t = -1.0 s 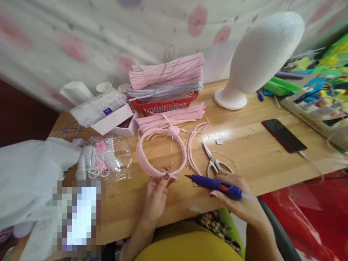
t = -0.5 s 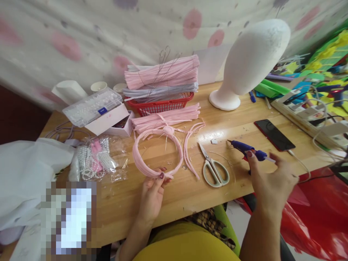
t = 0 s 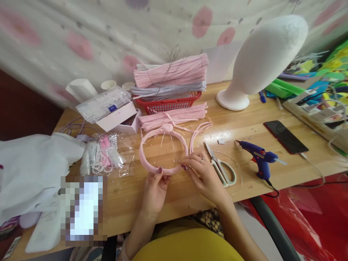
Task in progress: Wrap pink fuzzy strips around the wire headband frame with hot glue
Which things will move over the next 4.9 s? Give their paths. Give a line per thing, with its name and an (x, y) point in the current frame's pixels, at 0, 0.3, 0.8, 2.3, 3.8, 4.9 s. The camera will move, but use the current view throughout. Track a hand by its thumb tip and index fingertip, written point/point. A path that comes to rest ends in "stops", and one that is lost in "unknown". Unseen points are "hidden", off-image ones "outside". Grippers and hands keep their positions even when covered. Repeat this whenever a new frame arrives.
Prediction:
pink fuzzy wire headband frame: (164, 151) (163, 151) (163, 152) (162, 152) (160, 152) (161, 160)
right hand: (184, 165)/(177, 165) (176, 173)/(173, 170) (176, 170)/(175, 172) (174, 169)/(173, 171) (174, 165)/(176, 167) (182, 165)/(184, 171)

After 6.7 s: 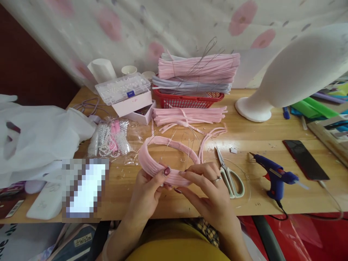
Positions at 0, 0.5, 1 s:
pink fuzzy wire headband frame: (169, 161) (168, 158) (179, 138)
left hand: (171, 168)/(167, 167) (172, 166)/(167, 165) (178, 186)/(168, 175)
right hand: (181, 184)/(179, 174) (183, 180)/(184, 175) (196, 174)/(202, 194)

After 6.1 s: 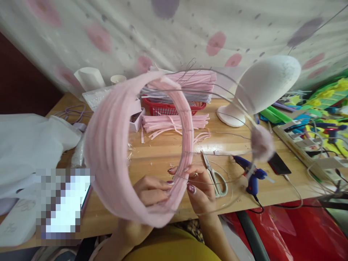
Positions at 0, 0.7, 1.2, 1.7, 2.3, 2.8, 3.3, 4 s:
pink fuzzy wire headband frame: (147, 149) (165, 155) (165, 157) (159, 156) stops
long pink fuzzy strip: hidden (199, 144) (199, 144) (199, 144) (199, 144) (256, 198) outside (257, 191)
curved pink fuzzy strip: hidden (196, 146) (196, 146) (196, 146) (196, 146) (207, 141) (213, 139) (197, 138)
right hand: (188, 185)/(184, 175) (178, 177)/(182, 161) (206, 170)/(198, 166) (205, 165)/(202, 160) (201, 167)/(204, 171) (242, 190)/(237, 206) (336, 231)/(289, 235) (260, 184)/(252, 204)

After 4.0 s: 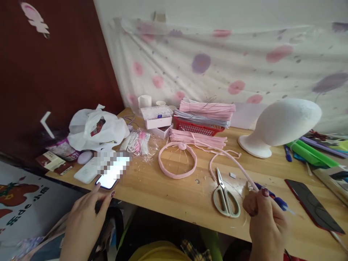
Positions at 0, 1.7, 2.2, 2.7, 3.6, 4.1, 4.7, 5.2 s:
long pink fuzzy strip: (242, 170) (225, 160) (220, 161) (225, 159) (181, 170) (185, 169) (183, 177) (182, 176)
right hand: (260, 189)/(256, 214) (234, 183)/(228, 193) (230, 188)/(223, 197) (231, 188)/(222, 192) (224, 175)/(209, 165) (214, 163)/(208, 182) (225, 169)/(225, 188) (231, 168)/(231, 185)

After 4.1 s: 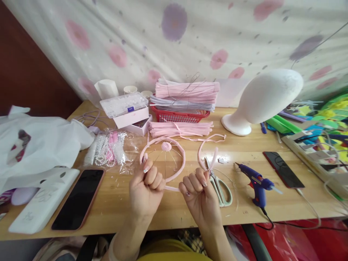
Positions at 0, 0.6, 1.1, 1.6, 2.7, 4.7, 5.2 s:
pink fuzzy wire headband frame: (163, 159) (163, 159) (163, 159) (163, 159) (163, 159) (163, 167) (162, 176)
long pink fuzzy strip: (173, 189) (172, 199) (173, 200) (178, 196) (191, 191) hidden hidden
left hand: (145, 161)/(146, 173) (128, 172)/(125, 182) (133, 171)/(124, 183) (142, 174)/(132, 182) (99, 172)/(96, 186) (156, 166)/(154, 166) (164, 162)/(151, 164)
right hand: (207, 167)/(202, 188) (219, 169)/(219, 187) (226, 167)/(226, 183) (230, 163)/(231, 178) (194, 197)/(192, 202) unknown

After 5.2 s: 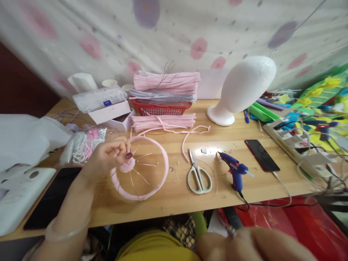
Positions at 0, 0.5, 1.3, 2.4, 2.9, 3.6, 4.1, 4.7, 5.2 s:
pink fuzzy wire headband frame: (140, 168) (144, 161) stops
long pink fuzzy strip: hidden (283, 199) (154, 212) (151, 196) (152, 200) (154, 203) (152, 205) (157, 202) (161, 186)
left hand: (136, 153)/(122, 156) (146, 143)/(145, 141) (146, 197)/(141, 187) (150, 195)/(149, 185) (152, 198)/(152, 188) (151, 202)/(156, 193) (151, 204)/(154, 195) (153, 201)/(158, 198) (148, 190)/(150, 181)

